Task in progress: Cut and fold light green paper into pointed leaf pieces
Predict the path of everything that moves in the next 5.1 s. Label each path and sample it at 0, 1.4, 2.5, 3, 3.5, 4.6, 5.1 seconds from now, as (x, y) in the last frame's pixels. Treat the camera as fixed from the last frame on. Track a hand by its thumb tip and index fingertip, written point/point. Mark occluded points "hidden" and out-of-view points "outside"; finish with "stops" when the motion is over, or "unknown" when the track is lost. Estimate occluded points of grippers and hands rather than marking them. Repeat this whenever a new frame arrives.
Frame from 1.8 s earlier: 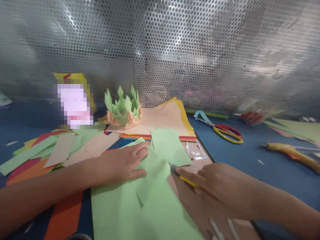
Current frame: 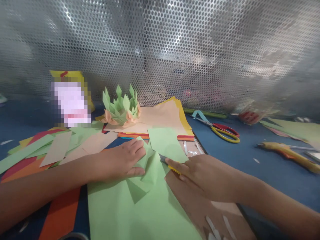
yellow utility knife: (173, 168) (166, 158) (165, 149) (182, 137) (192, 143) stops
small folded light green paper: (145, 169) (150, 169) (153, 162) (152, 156) (152, 154) (162, 141) (166, 129)
light green paper sheet: (136, 212) (136, 212) (136, 212) (136, 212) (136, 212) (136, 212) (133, 194)
left hand: (144, 169)/(139, 163) (144, 169)/(140, 162) (145, 170)/(141, 161) (143, 169)/(141, 141) (146, 167)/(143, 133) (147, 172)/(133, 156) (135, 166)/(128, 156)
right hand: (183, 175)/(167, 160) (180, 166)/(161, 153) (183, 163)/(162, 148) (189, 143)/(182, 132) (161, 181)/(154, 151) (163, 159)/(158, 143) (170, 232)/(140, 181)

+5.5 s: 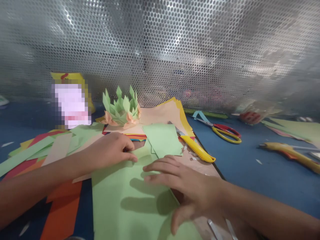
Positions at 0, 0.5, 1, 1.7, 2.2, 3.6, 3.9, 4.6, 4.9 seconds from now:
light green paper sheet: (138, 196) (152, 184) (140, 174) (144, 171) (149, 163) (153, 160) (151, 160) (151, 165) (148, 172)
left hand: (139, 159)/(120, 157) (139, 137)/(131, 146) (141, 142)/(144, 139) (151, 153)/(151, 150) (150, 146)/(142, 130) (147, 145)/(134, 140) (145, 145)/(145, 145) (143, 150)/(146, 145) (144, 153)/(146, 148)
right hand: (170, 234)/(146, 182) (174, 155)/(160, 149) (167, 157)/(169, 165) (169, 146)/(172, 145) (161, 159)/(153, 150) (163, 155)/(156, 146) (163, 152)/(162, 154) (165, 152)/(171, 147) (165, 162)/(166, 157)

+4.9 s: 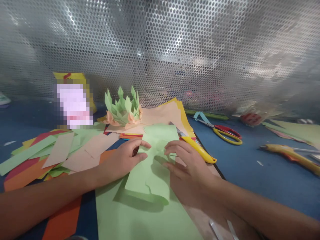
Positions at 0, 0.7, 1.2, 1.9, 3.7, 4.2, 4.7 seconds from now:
yellow utility knife: (195, 146) (195, 146) (195, 146) (195, 146) (192, 127) (193, 151) (196, 184)
light green paper sheet: (150, 172) (149, 170) (149, 170) (149, 172) (147, 149) (146, 152) (148, 153)
left hand: (146, 153)/(148, 148) (145, 154)/(150, 153) (144, 157)/(148, 159) (145, 158)/(148, 162) (136, 148)/(149, 147) (139, 147)/(149, 147) (146, 150)/(153, 146)
right hand: (167, 162)/(168, 158) (171, 156)/(171, 154) (170, 158)/(169, 155) (170, 178)/(172, 163) (197, 138)/(192, 134) unknown

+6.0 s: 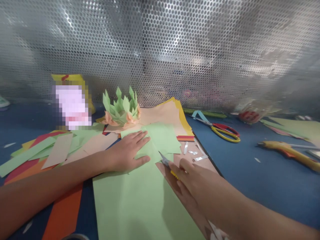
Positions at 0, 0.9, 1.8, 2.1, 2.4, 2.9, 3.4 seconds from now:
yellow utility knife: (174, 172) hidden hidden hidden hidden (166, 162) (165, 157)
left hand: (149, 158)/(149, 138) (151, 162)/(149, 134) (149, 160)/(147, 131) (148, 160)/(146, 131) (147, 160)/(145, 128) (146, 143)/(146, 132) (145, 146)/(146, 133)

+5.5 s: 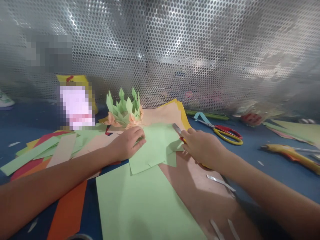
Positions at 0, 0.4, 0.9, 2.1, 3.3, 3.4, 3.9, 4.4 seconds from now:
yellow utility knife: (184, 139) (198, 151) stops
large light green paper sheet: (142, 205) (136, 208) (134, 212) hidden (167, 113) (170, 117) stops
stack of light green paper pieces: (170, 145) (170, 145) (170, 145) (170, 145) (170, 145) (170, 145) (159, 151) (158, 157)
left hand: (145, 140)/(145, 141) (145, 138)/(146, 140) (144, 135)/(146, 137) (146, 144)/(149, 140) (149, 154)/(154, 142) (148, 146)/(149, 137) (149, 147)/(147, 140) (151, 160)/(151, 148)
right hand: (188, 146)/(186, 144) outside (169, 234)/(167, 237) unknown

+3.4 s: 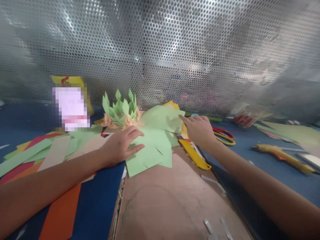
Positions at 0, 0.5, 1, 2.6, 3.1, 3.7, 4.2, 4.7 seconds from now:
stack of light green paper pieces: (164, 147) (153, 151) (152, 157) (153, 130) (151, 154) (145, 138) (149, 144) (150, 136)
left hand: (143, 146)/(144, 138) (144, 148)/(142, 141) (146, 160)/(146, 149) (140, 140)/(127, 113) (148, 152)/(148, 137) (136, 135)/(138, 138) (146, 141)/(143, 128) (144, 140)/(142, 132)
right hand: (187, 124)/(179, 117) (164, 162)/(157, 145) (167, 149)/(160, 137) (167, 136)/(184, 108) (163, 146)/(180, 113) (157, 148)/(157, 134) (160, 146)/(159, 130) (163, 141)/(158, 134)

